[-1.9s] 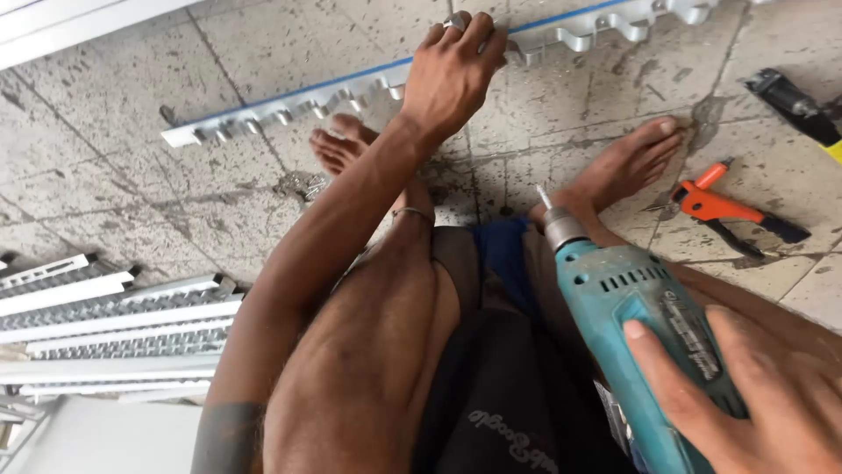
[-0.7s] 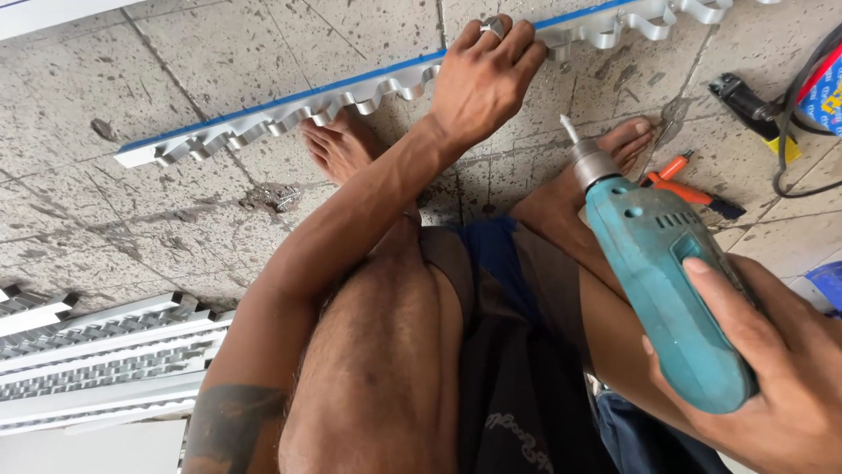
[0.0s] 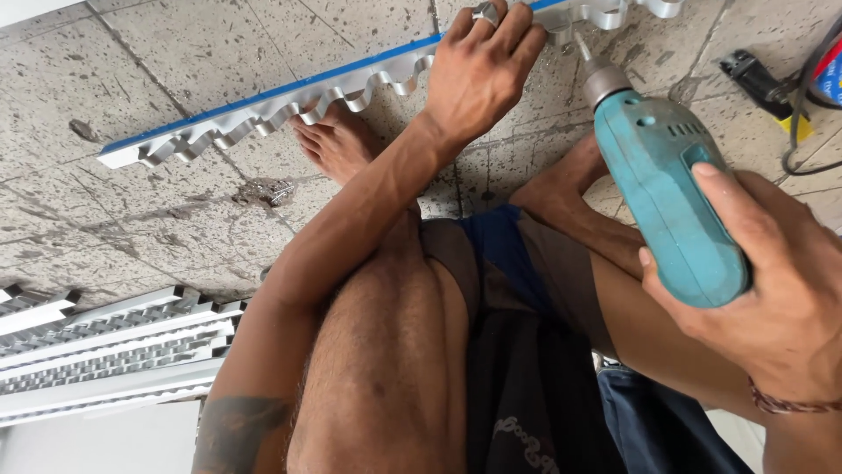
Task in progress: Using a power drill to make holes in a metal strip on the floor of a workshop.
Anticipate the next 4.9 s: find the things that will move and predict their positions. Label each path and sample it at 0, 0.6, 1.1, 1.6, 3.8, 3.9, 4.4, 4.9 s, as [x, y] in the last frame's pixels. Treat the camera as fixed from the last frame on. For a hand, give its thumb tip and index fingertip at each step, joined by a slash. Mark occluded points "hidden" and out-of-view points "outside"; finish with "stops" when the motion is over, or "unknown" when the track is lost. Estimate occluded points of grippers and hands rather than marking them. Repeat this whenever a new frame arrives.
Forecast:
teal power drill: [668, 184] [684, 147] [664, 128] [668, 119] [681, 254] [636, 265] [582, 207] [569, 162]
blue-edged aluminium bar with wavy metal strip: [529, 22] [531, 17] [529, 10] [531, 8] [497, 28] [498, 32] [488, 23] [481, 16]
left hand: [534, 35]/[531, 33] [536, 31]/[534, 28] [555, 36]/[542, 19] [540, 33]/[529, 26] [500, 85]/[496, 21] [477, 88]/[476, 49] [482, 52]/[479, 36] [468, 40]/[474, 27]
right hand: [653, 233]/[705, 169] [670, 214]/[737, 118] [688, 175]/[694, 100] [683, 167]/[692, 79] [657, 326]/[710, 235] [634, 324]/[679, 245] [574, 261]/[609, 197] [558, 221]/[593, 147]

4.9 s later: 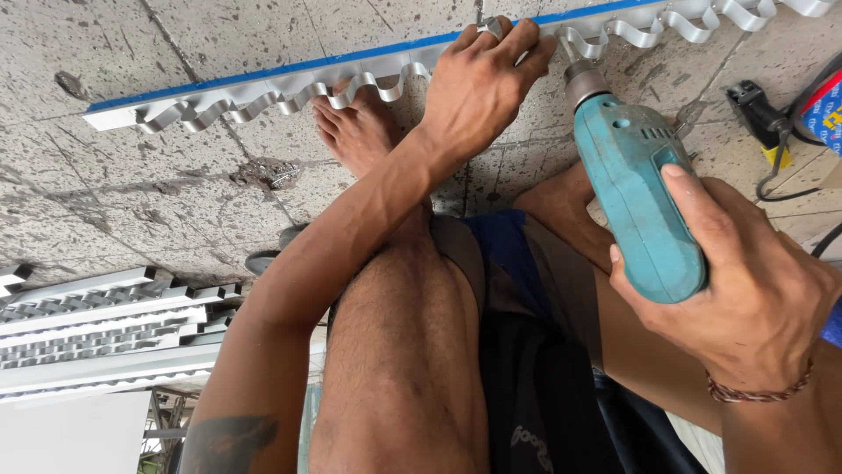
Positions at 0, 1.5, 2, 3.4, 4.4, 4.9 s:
teal power drill: [639, 184] [646, 151] [645, 152] [644, 137] outside [836, 276]
left hand: [535, 52]/[543, 41] [533, 40]/[543, 24] [531, 37]/[540, 24] [534, 33]/[536, 23] [542, 61]/[538, 54] [543, 61]/[542, 46]
right hand: [616, 239]/[673, 174] [636, 214]/[650, 136] [637, 214]/[653, 137] [635, 196]/[646, 126] [616, 81]/[696, 86] [647, 34]/[689, 24]

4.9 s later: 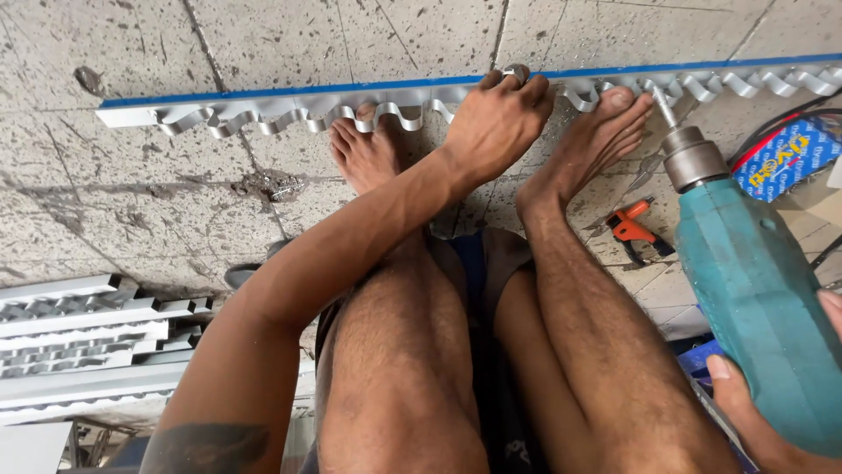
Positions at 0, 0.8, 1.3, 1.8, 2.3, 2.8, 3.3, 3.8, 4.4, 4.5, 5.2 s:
teal power drill: [760, 296] [587, 202] [583, 194] [563, 199] [562, 196] [536, 190] [550, 192] [555, 185] [559, 182] [552, 181] [561, 199]
blue-edged aluminium bar with wavy metal strip: [559, 88] [487, 89] [488, 86] [485, 85] [488, 84] [480, 85] [486, 83] [488, 75] [485, 75] [485, 78] [492, 87]
left hand: [540, 110]/[539, 98] [482, 106]/[476, 100] [484, 103]/[474, 95] [479, 102]/[469, 100] [479, 95]/[477, 90] [477, 96]/[472, 93] [477, 96]/[476, 90] [482, 88]/[476, 83] [472, 90]/[470, 85] [474, 93]/[469, 91] [481, 107]/[477, 116]
right hand: [621, 99]/[650, 95] [589, 246]/[607, 190] [586, 235]/[599, 183] [604, 294]/[563, 192] [604, 278]/[553, 186] [561, 206]/[526, 181] [574, 249]/[544, 184] [575, 239]/[547, 172] [608, 274]/[555, 171] [567, 242]/[547, 167] [576, 276]/[553, 185]

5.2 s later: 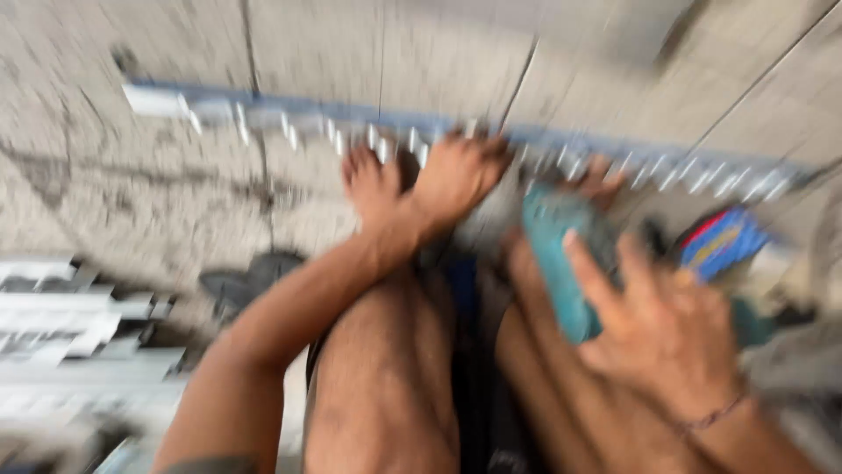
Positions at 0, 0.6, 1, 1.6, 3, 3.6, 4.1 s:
teal power drill: [572, 250] [601, 362] [547, 303] [531, 265] [513, 236] [528, 233] [530, 230]
blue-edged aluminium bar with wavy metal strip: [513, 145] [495, 159] [469, 156] [468, 149] [475, 138] stops
left hand: [502, 160]/[496, 166] [476, 184]/[483, 163] [460, 169]/[462, 157] [456, 161]/[462, 150] [467, 149]/[463, 142] stops
right hand: [576, 318]/[569, 237] [550, 392]/[619, 349] [568, 355]/[558, 293] [563, 315]/[529, 253] [532, 260]/[500, 231] [560, 271]/[518, 228] [564, 305]/[516, 221]

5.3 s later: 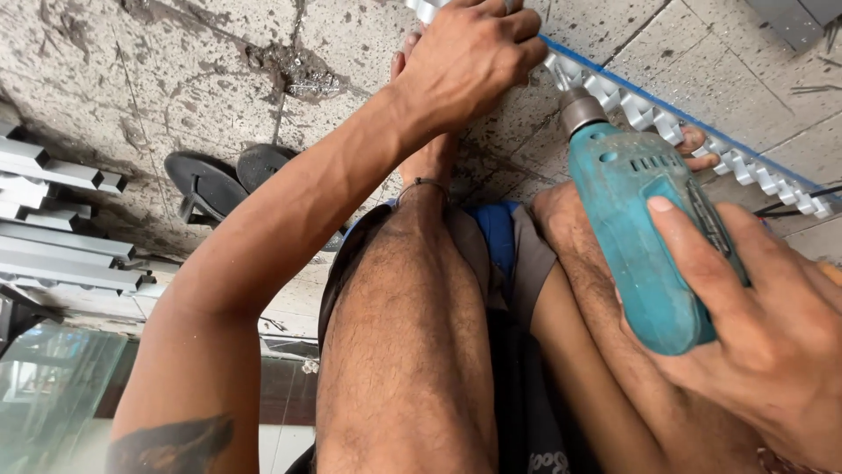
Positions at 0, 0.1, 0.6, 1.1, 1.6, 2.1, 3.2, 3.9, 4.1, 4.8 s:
teal power drill: [647, 224] [637, 213] [605, 198] [585, 200] [583, 195] [583, 191] [626, 205] [647, 221] [675, 242] [681, 342]
blue-edged aluminium bar with wavy metal strip: [553, 57] [552, 52] [551, 47] [543, 52] [544, 53] [547, 51] [565, 60] [630, 98] [626, 105] [573, 89]
left hand: [539, 58]/[506, 63] [536, 48]/[507, 56] [538, 55]/[512, 56] [534, 51]/[504, 57] [535, 62]/[516, 58] [538, 62]/[517, 58] [530, 82]/[531, 74] [557, 84]/[567, 65] [562, 102]/[566, 77] [507, 77]/[543, 52]
right hand: [629, 284]/[659, 221] [638, 273]/[643, 195] [584, 285]/[602, 180] [617, 256]/[572, 198] [614, 229]/[566, 184] [603, 222]/[563, 178] [639, 259]/[603, 191] [600, 280]/[597, 204] [615, 303]/[600, 222] [648, 389]/[625, 315]

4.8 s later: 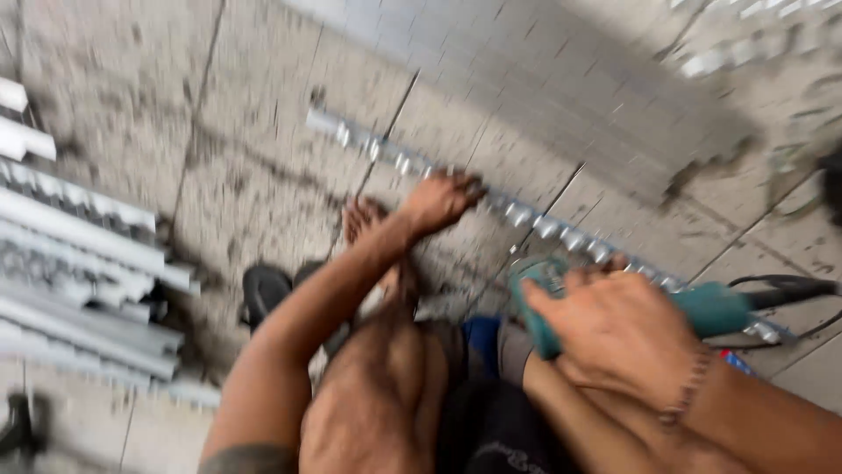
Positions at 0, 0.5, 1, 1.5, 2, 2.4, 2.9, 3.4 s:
teal power drill: [566, 300] [500, 313] [457, 243] [458, 233] [459, 225] [464, 209] [464, 196] [469, 220]
blue-edged aluminium bar with wavy metal strip: [507, 207] [477, 189] [465, 178] [461, 175] [460, 175] [475, 173] [480, 178] [464, 172]
left hand: [468, 200]/[486, 187] [453, 191]/[462, 184] [449, 184]/[454, 175] [450, 181]/[454, 173] [450, 184]/[455, 172] [455, 176]/[458, 174] [464, 183]/[461, 175] [453, 176]/[452, 173]
right hand: [559, 345]/[529, 286] [509, 337]/[499, 305] [450, 273]/[456, 234] [473, 287]/[455, 222] [449, 262]/[458, 215] [453, 275]/[464, 187] [466, 216]/[458, 189] [485, 287]/[460, 202]

